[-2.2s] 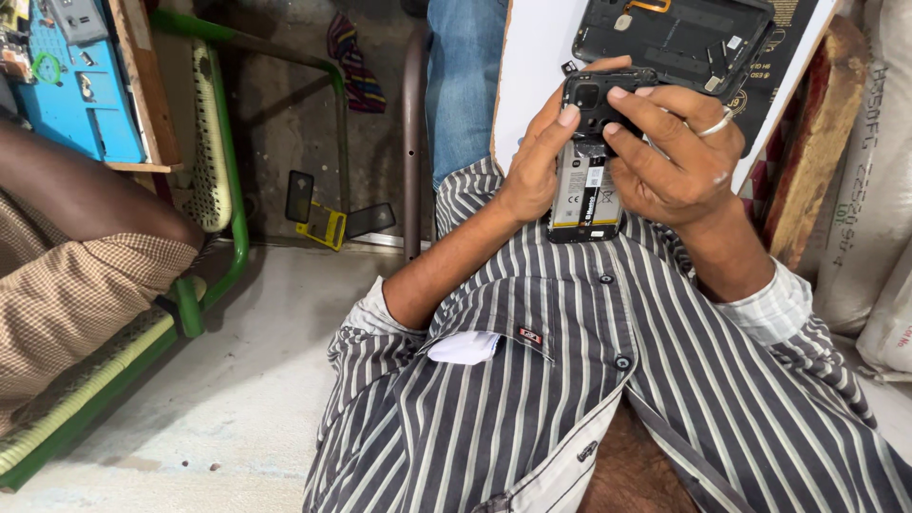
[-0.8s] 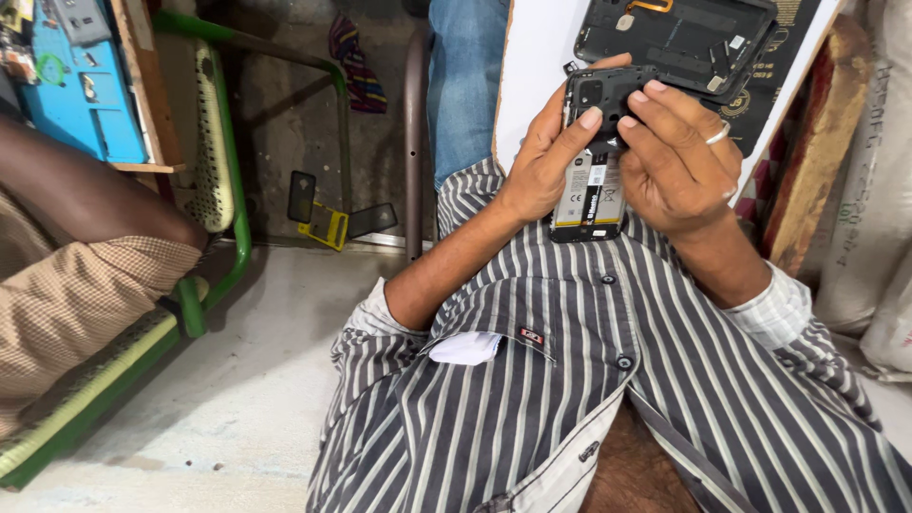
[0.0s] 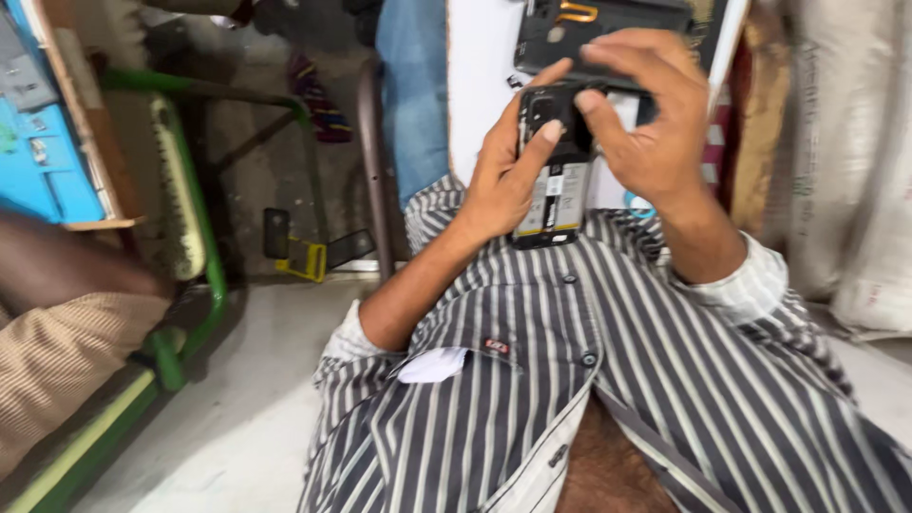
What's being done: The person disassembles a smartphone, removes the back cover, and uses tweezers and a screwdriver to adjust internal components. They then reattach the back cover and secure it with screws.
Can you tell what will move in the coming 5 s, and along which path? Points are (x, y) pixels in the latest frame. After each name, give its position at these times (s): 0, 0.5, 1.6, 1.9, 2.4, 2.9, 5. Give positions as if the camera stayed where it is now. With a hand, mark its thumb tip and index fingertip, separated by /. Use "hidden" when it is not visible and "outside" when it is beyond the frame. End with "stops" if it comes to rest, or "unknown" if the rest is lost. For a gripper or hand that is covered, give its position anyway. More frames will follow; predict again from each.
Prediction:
opened smartphone with exposed battery: (556, 165) (562, 173) (553, 158) (561, 161) (513, 147) (443, 171) (467, 161)
left hand: (557, 128)/(559, 75) (579, 133)/(566, 58) (567, 116)/(549, 47) (563, 136)/(563, 75) (511, 110)/(507, 62) (426, 136)/(416, 93) (456, 125)/(451, 83)
right hand: (577, 101)/(585, 74) (574, 104)/(577, 99) (588, 116)/(595, 71) (591, 121)/(599, 78) (614, 94)/(618, 58) (683, 73)/(686, 69) unknown

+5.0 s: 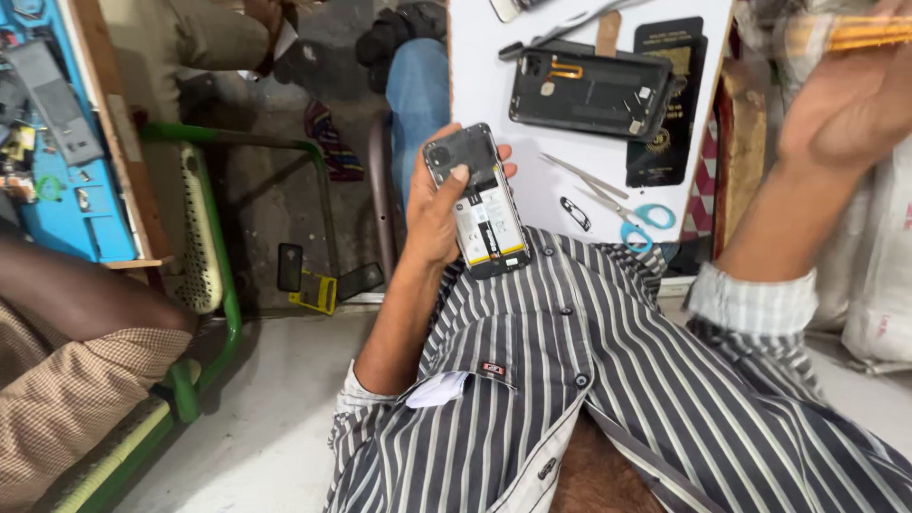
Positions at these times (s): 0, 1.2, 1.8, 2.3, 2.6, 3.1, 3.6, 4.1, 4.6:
opened smartphone with exposed battery: (477, 200) (502, 203) (515, 202) (557, 214) stops
orange precision screwdriver: hidden (614, 121) (603, 110) (609, 155) (586, 158) (587, 165) (677, 137) (608, 145) (603, 145)
left hand: (466, 167)/(460, 128) (496, 168)/(489, 127) (508, 168)/(504, 123) (564, 183)/(555, 134) (569, 186)/(559, 135) (569, 182)/(561, 132) (563, 180)/(558, 123) stops

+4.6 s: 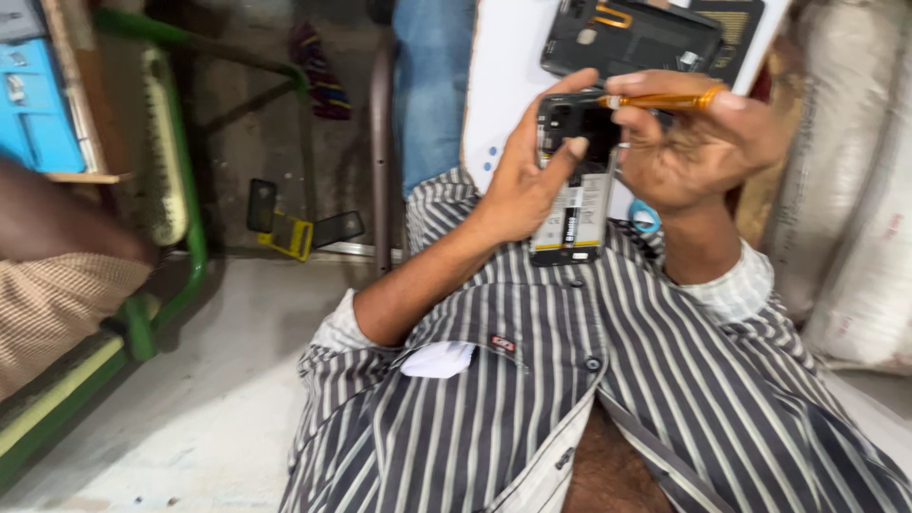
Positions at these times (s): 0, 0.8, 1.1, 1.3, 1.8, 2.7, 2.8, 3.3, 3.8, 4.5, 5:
opened smartphone with exposed battery: (573, 178) (574, 184) (575, 183) (573, 185) (571, 188) (506, 151) (506, 157) (533, 177) (534, 176) (560, 177) (568, 181)
orange precision screwdriver: (650, 101) (643, 109) (645, 106) (646, 112) (640, 120) (721, 71) (727, 67) (673, 84) (629, 88) (632, 108) (664, 76)
left hand: (585, 141)/(583, 77) (588, 150)/(585, 86) (587, 150)/(587, 79) (584, 152)/(589, 105) (582, 153)/(591, 131) (506, 110)/(498, 63) (506, 116)/(501, 69) (537, 140)/(541, 93) (539, 138)/(542, 91) (577, 147)/(583, 101) (592, 154)/(596, 107)
right hand: (621, 118)/(719, 100) (587, 143)/(686, 96) (597, 140)/(692, 93) (589, 144)/(682, 105) (588, 154)/(678, 116) unknown

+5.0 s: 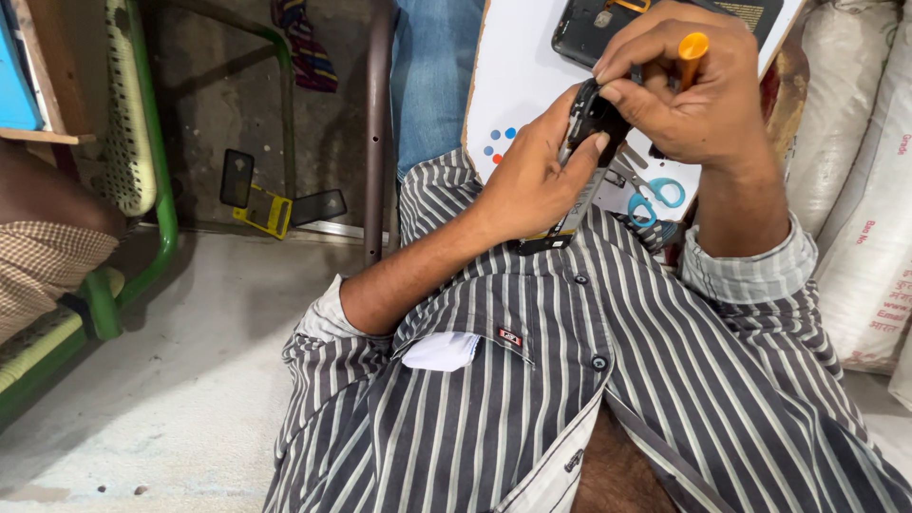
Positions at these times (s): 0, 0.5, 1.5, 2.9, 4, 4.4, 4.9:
orange precision screwdriver: (688, 60) (661, 48) (658, 17) (651, 64) (635, 67) (645, 63) (642, 70)
left hand: (602, 140)/(610, 90) (599, 133)/(612, 92) (601, 118)/(617, 82) (595, 114)/(605, 74) (594, 119)/(599, 64) (590, 125)/(598, 78) (588, 128)/(596, 85)
right hand: (605, 82)/(612, 73) (595, 75)/(605, 68) (616, 31)/(612, 34) (638, 74)/(725, 53) (574, 104)/(687, 61) (576, 106)/(688, 57) (576, 101)/(677, 56)

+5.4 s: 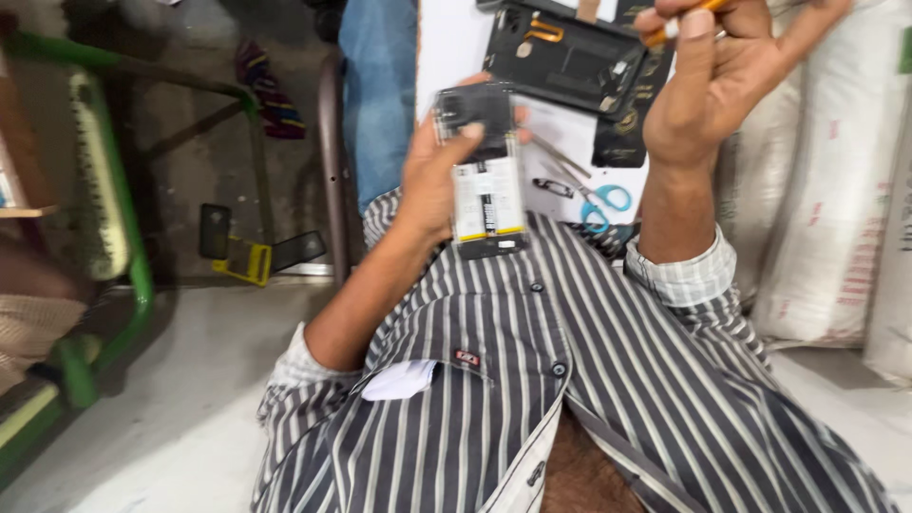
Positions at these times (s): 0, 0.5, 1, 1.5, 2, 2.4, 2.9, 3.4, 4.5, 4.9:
opened smartphone with exposed battery: (483, 171) (456, 171) (475, 181) (485, 180) (487, 177) (487, 175) (492, 176) (505, 170) (523, 176) (519, 176)
orange precision screwdriver: (687, 20) (606, 87) (580, 89) (602, 74) (602, 84) (612, 81) (607, 89) (654, 65) (697, 91) (692, 107)
left hand: (478, 128)/(483, 79) (449, 136)/(448, 81) (463, 148)/(476, 88) (489, 166)/(489, 91) (492, 149)/(489, 86) (489, 138)/(491, 88) (496, 159)/(494, 89) (510, 156)/(513, 88) (533, 166)/(556, 126) (525, 159)/(548, 125)
right hand: (676, 23)/outside (602, 85)/(594, 75) (587, 90)/(586, 79) (616, 79)/(610, 67) (600, 55)/(599, 59) (608, 58)/(611, 62) (593, 59)/(602, 61) (628, 45)/(627, 52) (659, 83)/(658, 81) (647, 100)/(649, 92)

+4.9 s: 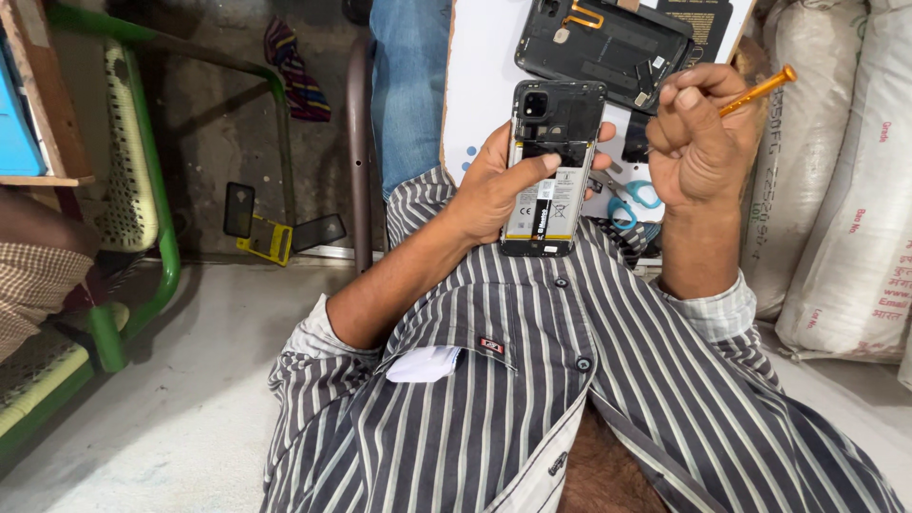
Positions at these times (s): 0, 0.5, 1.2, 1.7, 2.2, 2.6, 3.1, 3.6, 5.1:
opened smartphone with exposed battery: (550, 168) (557, 168) (579, 170) (591, 171) (589, 167) (583, 167) (582, 165) (573, 161) (572, 164)
orange precision screwdriver: (735, 104) (663, 144) (639, 137) (624, 142) (722, 83) (651, 126) (624, 114) (659, 85) (645, 79)
left hand: (559, 150)/(583, 117) (569, 160)/(573, 96) (594, 176)/(593, 80) (596, 181)/(603, 94) (601, 171)/(615, 102) (587, 172)/(599, 105) (587, 171)/(595, 105) (580, 153)/(543, 68) (586, 161)/(543, 67)
right hand: (687, 95)/(690, 86) (590, 131)/(597, 125) (576, 141)/(581, 128) (567, 148)/(577, 126) (680, 117)/(682, 87) (618, 144)/(699, 95) (588, 127)/(695, 94) (627, 99)/(752, 44) (611, 87)/(718, 44)

